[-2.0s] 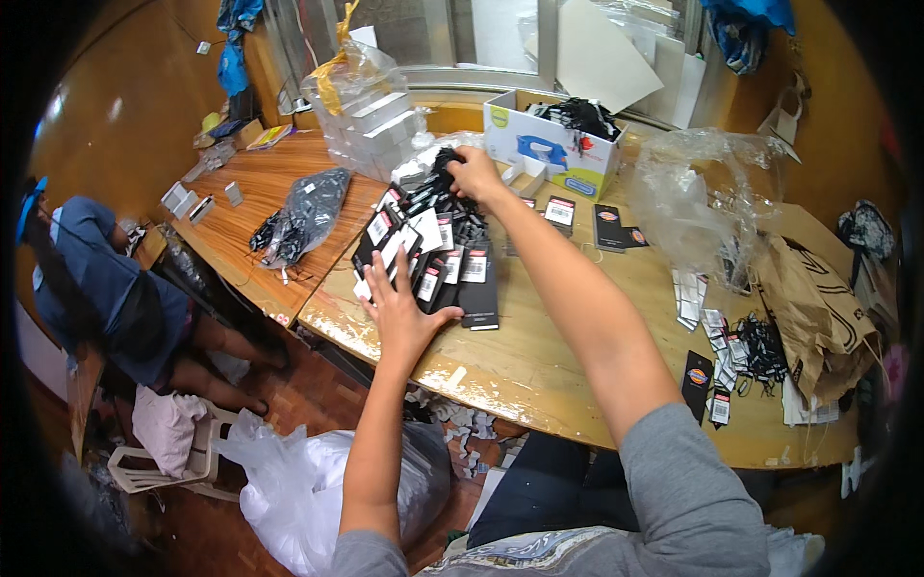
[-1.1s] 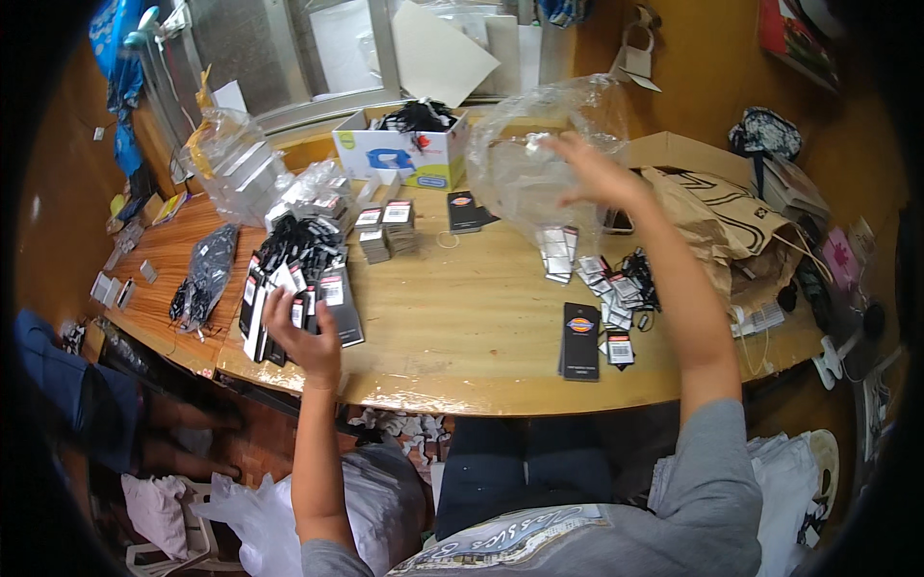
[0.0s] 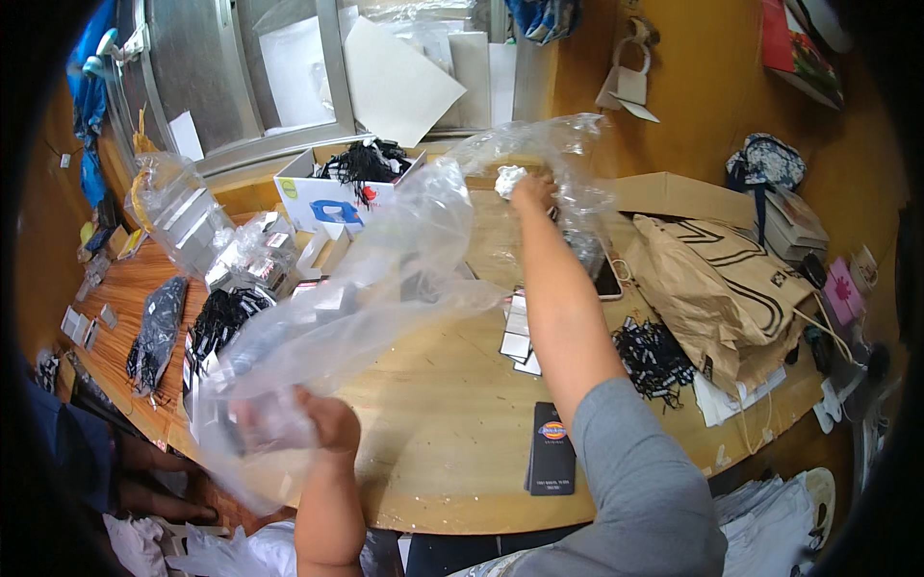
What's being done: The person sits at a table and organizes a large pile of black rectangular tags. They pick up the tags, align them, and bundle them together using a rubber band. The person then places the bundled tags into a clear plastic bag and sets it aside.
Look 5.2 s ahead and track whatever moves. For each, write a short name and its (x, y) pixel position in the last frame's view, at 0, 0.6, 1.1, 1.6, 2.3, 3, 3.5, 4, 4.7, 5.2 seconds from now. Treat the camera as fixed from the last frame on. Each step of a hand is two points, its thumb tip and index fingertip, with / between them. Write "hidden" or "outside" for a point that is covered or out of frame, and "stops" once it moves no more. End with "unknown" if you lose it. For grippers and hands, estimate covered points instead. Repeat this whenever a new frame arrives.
bundle of black tags with strings: (219, 332) (219, 332) (219, 332) (219, 332) (219, 332) (219, 332) (219, 332) (255, 354) (182, 517) (733, 283)
large crinkled clear plastic bag: (541, 173) (547, 214) (529, 200) (539, 183) (528, 223) stops
smaller clear plastic bag with sticker: (332, 325) (204, 305) (249, 323) (347, 346) (517, 266) (472, 401) (758, 103) (729, 151) (693, 201) (693, 201)
crumpled white wad: (510, 180) (515, 188) (492, 191) (476, 178) hidden (462, 492) (752, 117) (722, 155) (675, 208) (675, 208)
left hand: (282, 391)/(262, 394) (216, 397)/(189, 389) (272, 396)/(247, 393) (305, 472)/(306, 374) (447, 342)/(454, 260) (484, 353)/(448, 169) (154, 221)/(152, 194) (218, 280)/(220, 275) (61, 206)/(57, 180) (503, 261)/(492, 237)
right hand: (529, 179)/(534, 178) (521, 170)/(530, 169) (487, 209)/(495, 197) (467, 217)/(467, 196) outside (551, 377)/(497, 214) (813, 97)/(814, 59) (522, 94)/(507, 70) (108, 253)/(110, 244) outside

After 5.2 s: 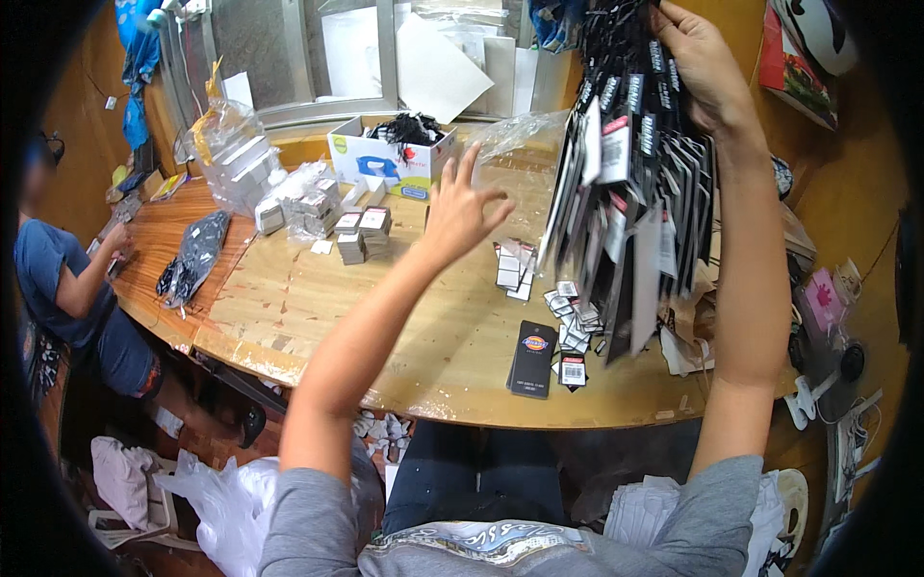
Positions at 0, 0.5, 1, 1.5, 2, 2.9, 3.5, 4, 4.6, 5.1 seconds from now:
bundle of black tags with strings: (631, 188) (542, 116) (513, 138) (515, 178) (519, 190) stops
large crinkled clear plastic bag: (523, 156) (536, 200) (527, 165) (529, 155) (530, 190) stops
stack of long white-label tags: (515, 267) (515, 267) (515, 267) (515, 267) (515, 267) (515, 267) (486, 269) (432, 345) (441, 341) (444, 345)
stack of black logo tags: (533, 359) (533, 359) (533, 359) (533, 359) (533, 359) (533, 359) (533, 359) (533, 359) (533, 359) (488, 377)
loose pile of small barcode tags: (573, 317) (573, 317) (573, 317) (573, 317) (573, 317) (573, 317) (573, 317) (573, 317) (545, 331) (555, 330)
left hand: (502, 203)/(496, 187) (447, 178)/(457, 120) (477, 90)/(467, 56) (475, 136)/(471, 90) (421, 235)/(418, 212) (493, 296)/(466, 263) (484, 282)/(475, 260) (510, 321)/(505, 286) (560, 321)/(551, 296) (470, 383)/(479, 321)
right hand: (638, 6)/(619, 10) (567, 6)/(572, 12) (527, 62)/(536, 70) (530, 165)/(532, 169) (760, 296)/(756, 275) unknown

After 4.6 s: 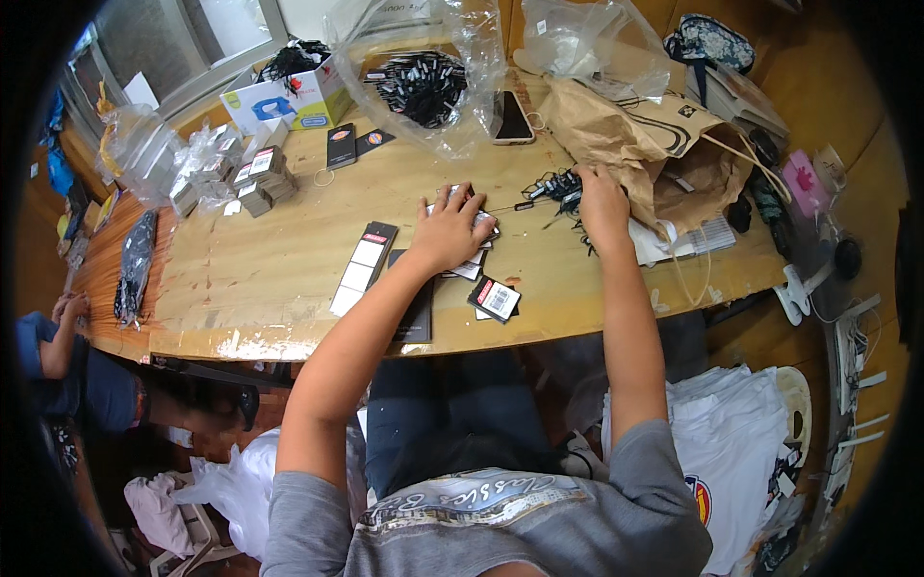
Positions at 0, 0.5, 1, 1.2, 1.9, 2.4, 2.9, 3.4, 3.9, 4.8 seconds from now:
stack of black logo tags: (413, 303) (399, 299) (382, 307) stops
loose pile of small barcode tags: (465, 234) (441, 228) stops
single long white-label tag: hidden hidden hidden hidden (325, 244) (403, 289) (453, 293) (448, 339) (499, 294) (487, 312)
single black logo tag: hidden hidden hidden hidden (393, 263) (409, 259) (467, 270) (469, 319) (531, 273) (514, 288)
single small barcode tag: hidden (484, 212) (484, 212) (484, 212) (484, 212) (497, 202) (487, 244) (483, 297) (552, 246) (525, 258)
single black string fastener: hidden hidden hidden hidden hidden hidden hidden (555, 191) (538, 170) (529, 193)
left hand: (492, 219)/(479, 193) (398, 309)/(395, 237) (373, 266)/(373, 217) (364, 263)/(360, 221) (321, 208)/(321, 197) (393, 229)/(391, 223) (457, 239)/(446, 221) (460, 278)/(458, 269) (531, 229)/(534, 219) (508, 242)/(516, 231)
right hand: (586, 185)/(580, 174) (568, 179)/(559, 167) (508, 324)/(476, 290) (484, 301)/(464, 262) (403, 224)/(405, 217) (502, 193)/(512, 181) (494, 218)/(496, 208) (558, 200)/(559, 192) (543, 157)/(531, 149) (531, 168)/(519, 163)

